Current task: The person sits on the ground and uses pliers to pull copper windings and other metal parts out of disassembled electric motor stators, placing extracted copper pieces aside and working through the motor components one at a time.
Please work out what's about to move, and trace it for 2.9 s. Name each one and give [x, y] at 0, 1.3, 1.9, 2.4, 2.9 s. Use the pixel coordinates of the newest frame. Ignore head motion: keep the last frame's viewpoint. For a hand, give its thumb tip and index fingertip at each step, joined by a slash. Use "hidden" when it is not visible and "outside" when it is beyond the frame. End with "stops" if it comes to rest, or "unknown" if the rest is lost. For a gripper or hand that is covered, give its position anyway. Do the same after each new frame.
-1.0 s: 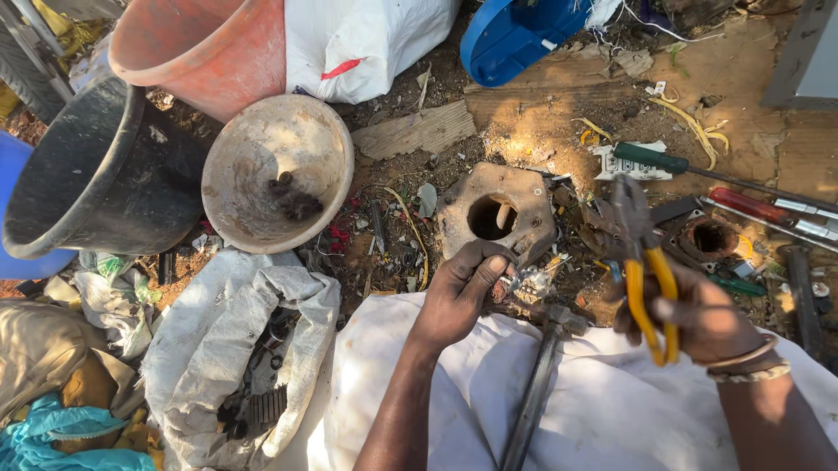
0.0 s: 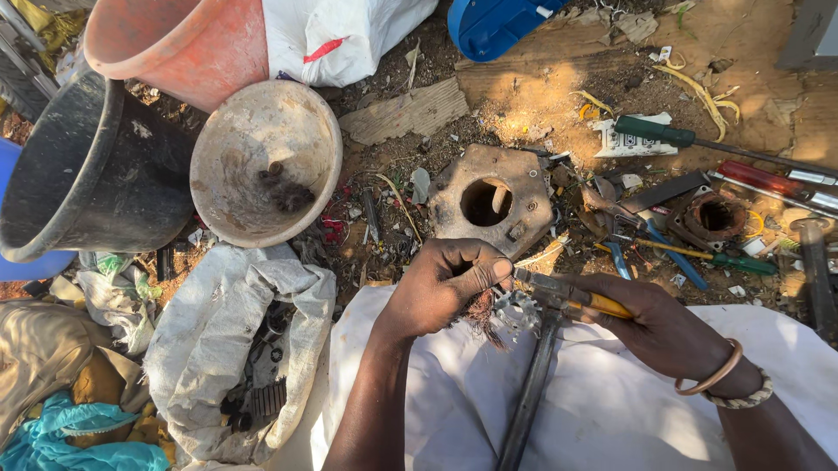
yellow-handled pliers: [574, 294] [636, 274] [564, 267] [561, 269] [556, 274]
small motor stator with copper windings: [503, 311] [474, 258] [513, 241] stops
left hand: [506, 265]/[503, 289] [454, 224]/[459, 238] [510, 222]/[505, 217] [515, 235]/[502, 230] [504, 238]/[503, 229]
right hand: [581, 315]/[562, 277] [606, 272]/[617, 256] [560, 293]/[554, 273] [574, 297]/[570, 254] [562, 302]/[567, 270]

